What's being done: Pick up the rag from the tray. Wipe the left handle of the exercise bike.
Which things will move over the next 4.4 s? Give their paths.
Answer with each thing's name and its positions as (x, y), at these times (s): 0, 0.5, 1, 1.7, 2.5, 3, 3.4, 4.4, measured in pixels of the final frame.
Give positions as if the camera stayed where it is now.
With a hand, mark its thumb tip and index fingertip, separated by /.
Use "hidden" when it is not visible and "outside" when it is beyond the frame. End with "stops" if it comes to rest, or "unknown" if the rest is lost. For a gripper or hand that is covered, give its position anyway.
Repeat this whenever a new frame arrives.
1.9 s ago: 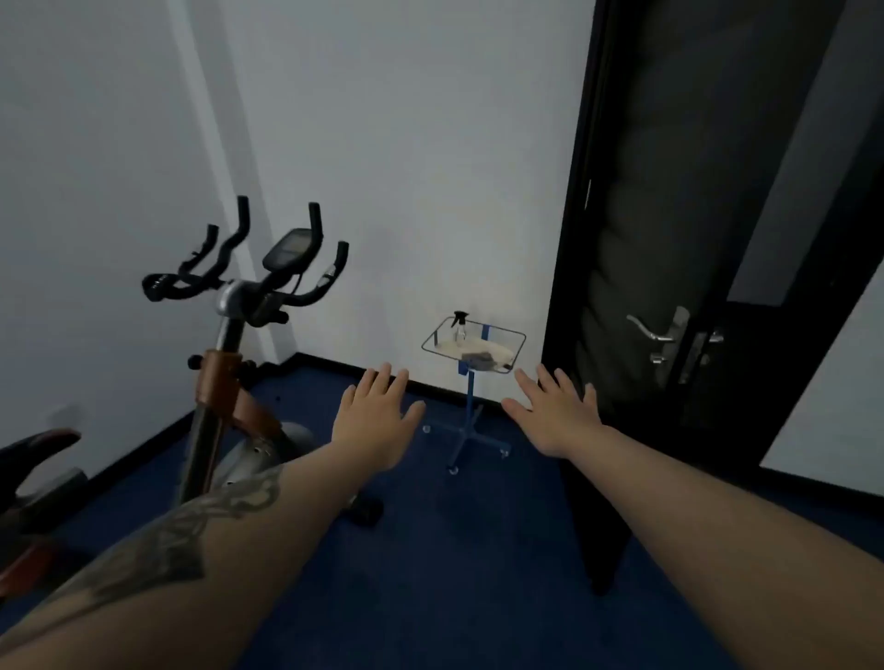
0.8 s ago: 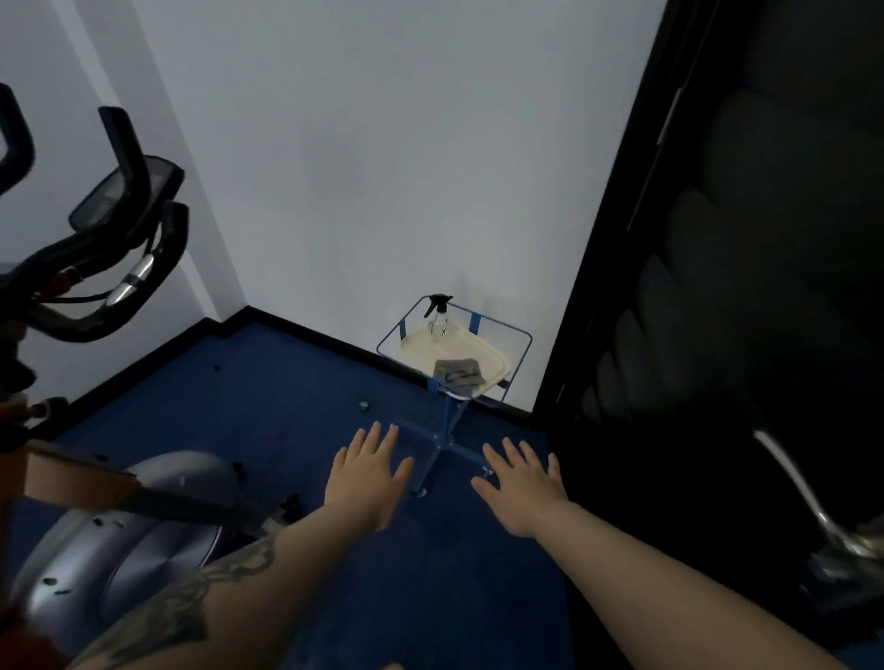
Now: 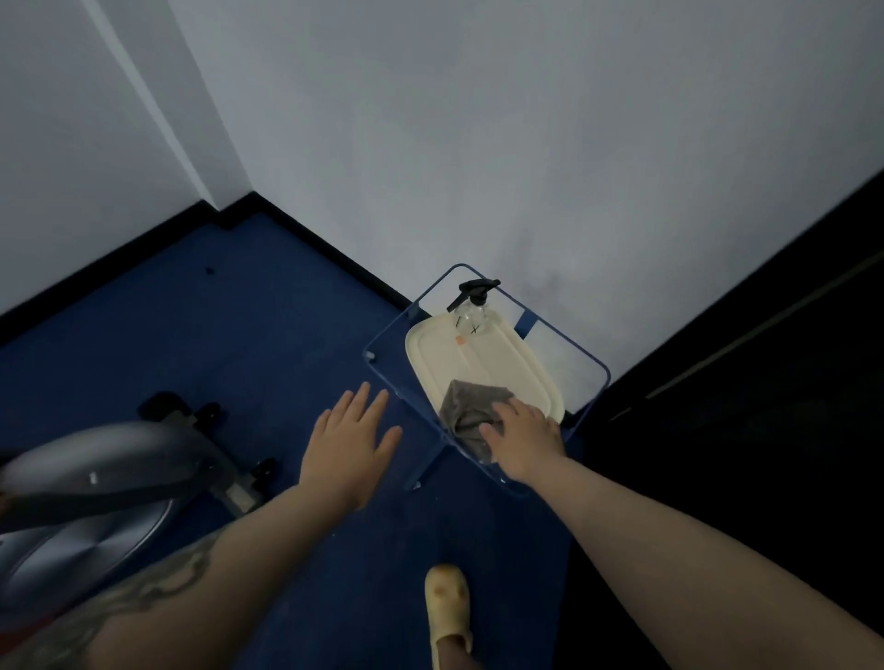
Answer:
gray rag: (474, 414) (469, 420) (428, 381) outside hidden hidden hidden hidden
left hand: (395, 423)/(381, 382) (385, 446)/(367, 418) (328, 454)/(303, 428) outside unknown
right hand: (484, 420)/(495, 399) (487, 399)/(489, 389) (426, 380)/(436, 379) outside unknown

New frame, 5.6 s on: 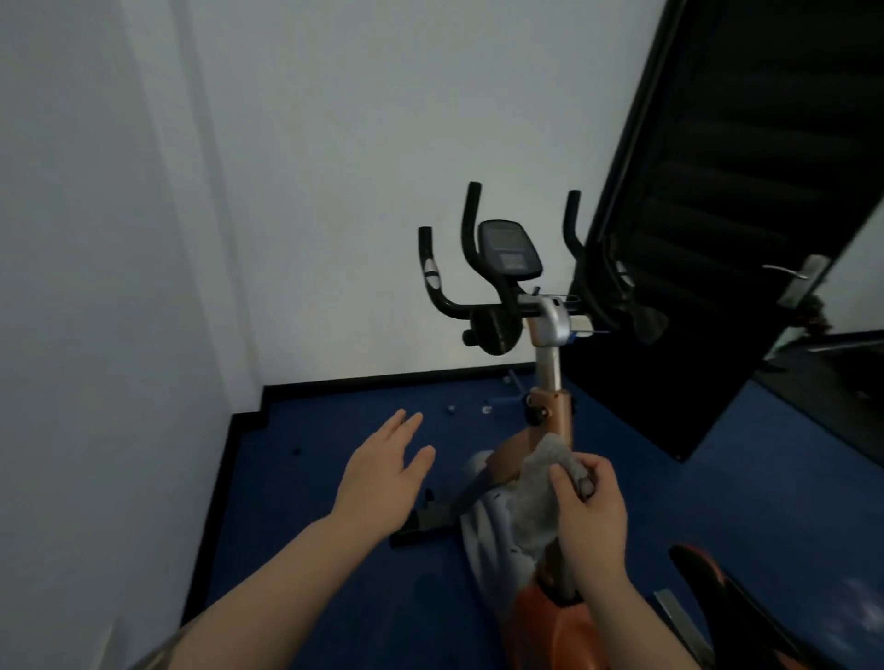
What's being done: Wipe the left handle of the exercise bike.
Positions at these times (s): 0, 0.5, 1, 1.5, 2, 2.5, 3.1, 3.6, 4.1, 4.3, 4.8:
gray rag: (541, 490) (549, 401) (504, 306) (502, 310) (497, 313) (478, 307) (507, 316) (492, 310) (501, 308) (517, 298) (510, 283)
left hand: (431, 443)/(420, 406) (476, 366)/(468, 342) (459, 302)/(468, 294) (477, 310)/(494, 306) (475, 310)/(495, 310) (454, 311)/(479, 320) (480, 299)/(491, 307) (480, 303)/(490, 314) (481, 304)/(498, 304) (480, 305)/(491, 300) (478, 281)/(486, 271)
right hand: (557, 466)/(564, 461) (560, 385)/(565, 379) (479, 313)/(478, 318) (488, 324)/(486, 308) (498, 293)/(498, 306) (479, 306)/(479, 307) (512, 305)/(509, 307) (498, 303)/(499, 304) (515, 304)/(511, 320) (528, 281)/(525, 293) (502, 286)/(507, 273)

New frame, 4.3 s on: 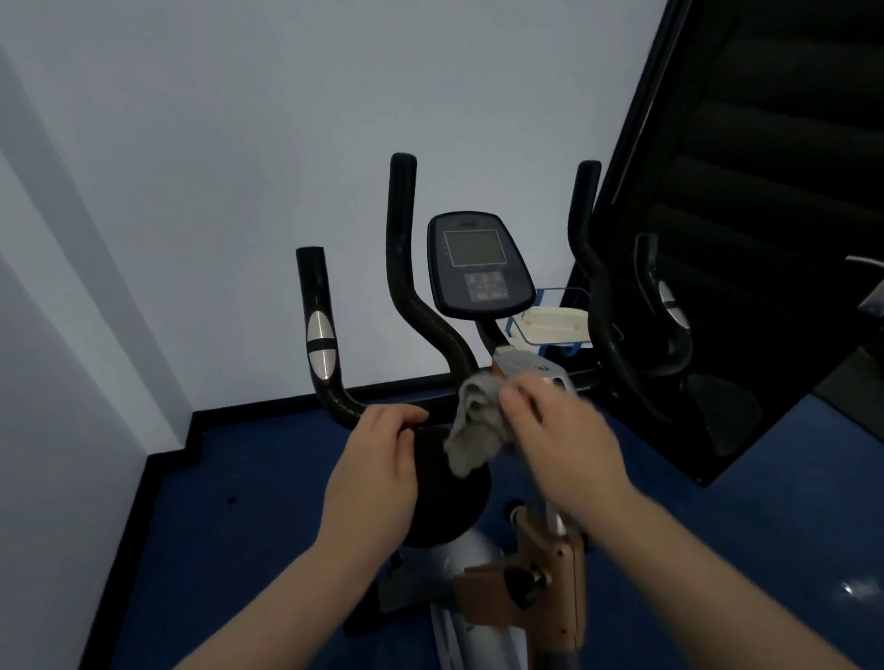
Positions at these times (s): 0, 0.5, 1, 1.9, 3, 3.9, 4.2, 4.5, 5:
gray rag: (482, 420) (472, 367) (476, 371) (483, 390) (421, 299) (408, 173) (428, 188) (416, 241) (393, 183)
left hand: (407, 426)/(430, 412) (401, 380)/(415, 359) (358, 272)/(359, 259) (356, 243)/(363, 244) (346, 239)/(337, 272) (334, 230)/(339, 264) stops
right hand: (503, 386)/(499, 401) (457, 370)/(464, 348) (468, 384)/(466, 364) (475, 384)/(468, 367) (417, 298)/(414, 278) (411, 156)/(414, 124) (426, 174)/(424, 149) (415, 216)/(420, 187) (388, 179)/(379, 149)

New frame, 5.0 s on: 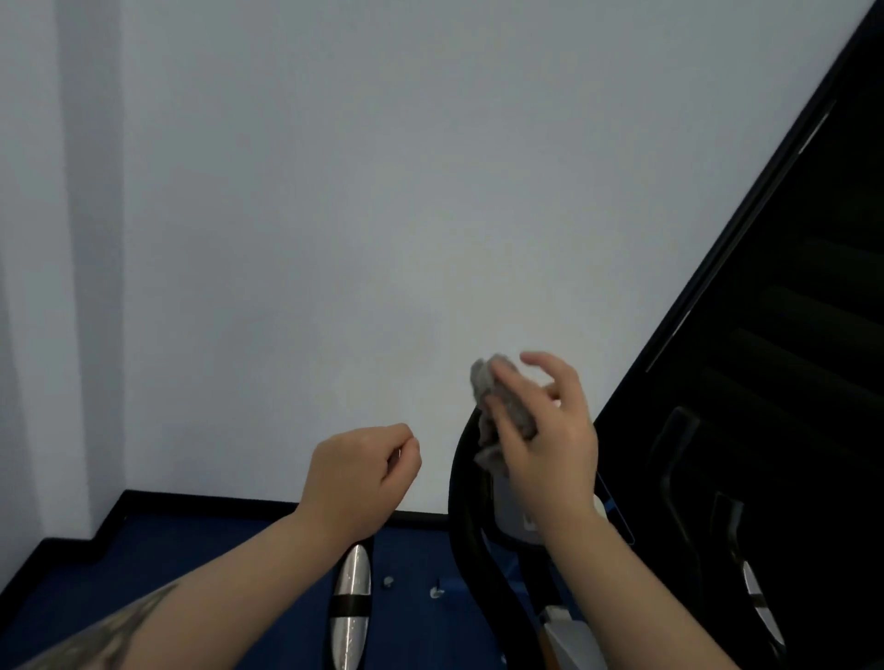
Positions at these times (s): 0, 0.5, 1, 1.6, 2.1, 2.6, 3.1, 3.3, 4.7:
gray rag: (497, 407) (492, 410) (458, 447) (503, 452) (507, 398) (523, 396) (494, 407) (523, 404) (543, 669)
left hand: (407, 440)/(399, 471) (404, 440)/(393, 474) (405, 441)/(391, 474) (405, 439)/(397, 471) (404, 440)/(398, 473) (404, 443)/(398, 476) (404, 443)/(397, 475) (407, 444)/(401, 474) outside/(508, 659)
right hand: (491, 400)/(492, 367) (487, 393)/(483, 369) (451, 470)/(441, 454) (497, 424)/(482, 407) (502, 368)/(491, 353) (517, 362)/(508, 348) (498, 387)/(497, 359) (540, 376)/(544, 356) (537, 665)/(524, 613)

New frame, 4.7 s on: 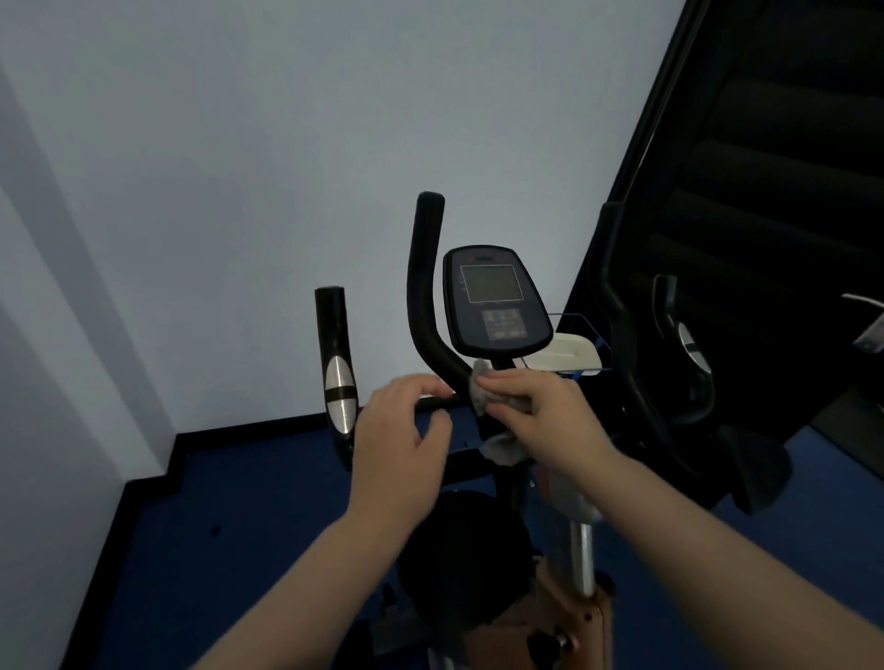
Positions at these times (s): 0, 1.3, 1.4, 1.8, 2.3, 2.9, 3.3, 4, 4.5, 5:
gray rag: (497, 407) (561, 456) (512, 423) (521, 487) (540, 558) (525, 453) (471, 428) (392, 442) (356, 416) (334, 399)
left hand: (441, 411)/(454, 389) (461, 469)/(469, 456) (460, 469)/(466, 456) (456, 469)/(461, 458) (455, 467)/(461, 456) (455, 469)/(470, 451) (360, 367)/(382, 346) (341, 309)/(359, 290) (338, 304)/(358, 290) (310, 295)/(347, 280)
right hand: (491, 405)/(478, 377) (544, 413)/(537, 396) (506, 420)/(499, 392) (517, 488)/(502, 457) (525, 540)/(517, 500) (525, 427)/(522, 414) (456, 420)/(460, 408) (384, 437)/(391, 431) (356, 401)/(359, 402) (293, 418)/(301, 366)

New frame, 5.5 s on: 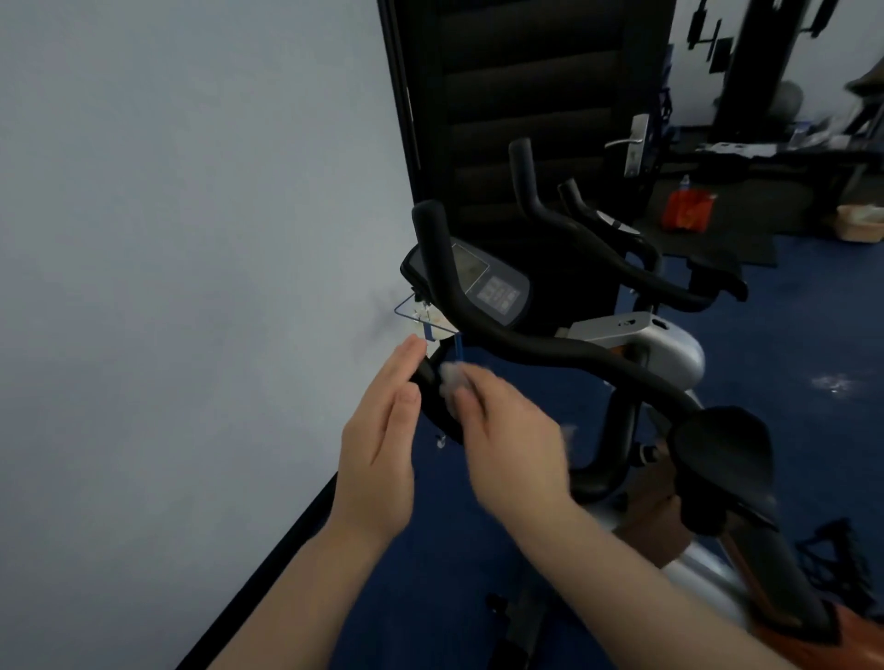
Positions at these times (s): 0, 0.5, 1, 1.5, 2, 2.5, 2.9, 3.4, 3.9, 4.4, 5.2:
gray rag: (466, 398) (583, 422) (620, 432) (596, 415) (574, 437) (565, 463) (503, 435) (408, 371) (459, 406) (564, 458) (609, 424)
left hand: (412, 385)/(423, 340) (421, 391)/(425, 345) (417, 399)/(419, 346) (418, 397)/(422, 348) (415, 397)/(420, 345) (418, 395)/(420, 346) (419, 389)/(422, 342) (388, 391)/(409, 343) (434, 377)/(444, 344) (477, 385)/(489, 387) (480, 386)/(488, 397)
right hand: (459, 384)/(445, 359) (590, 426)/(575, 406) (590, 448)/(649, 417) (579, 410)/(597, 377) (591, 437)/(567, 411) (571, 484)/(551, 424) (484, 440)/(482, 384) (408, 343)/(387, 336) (466, 405)/(466, 402) (590, 443)/(571, 416) (580, 418)/(646, 402)

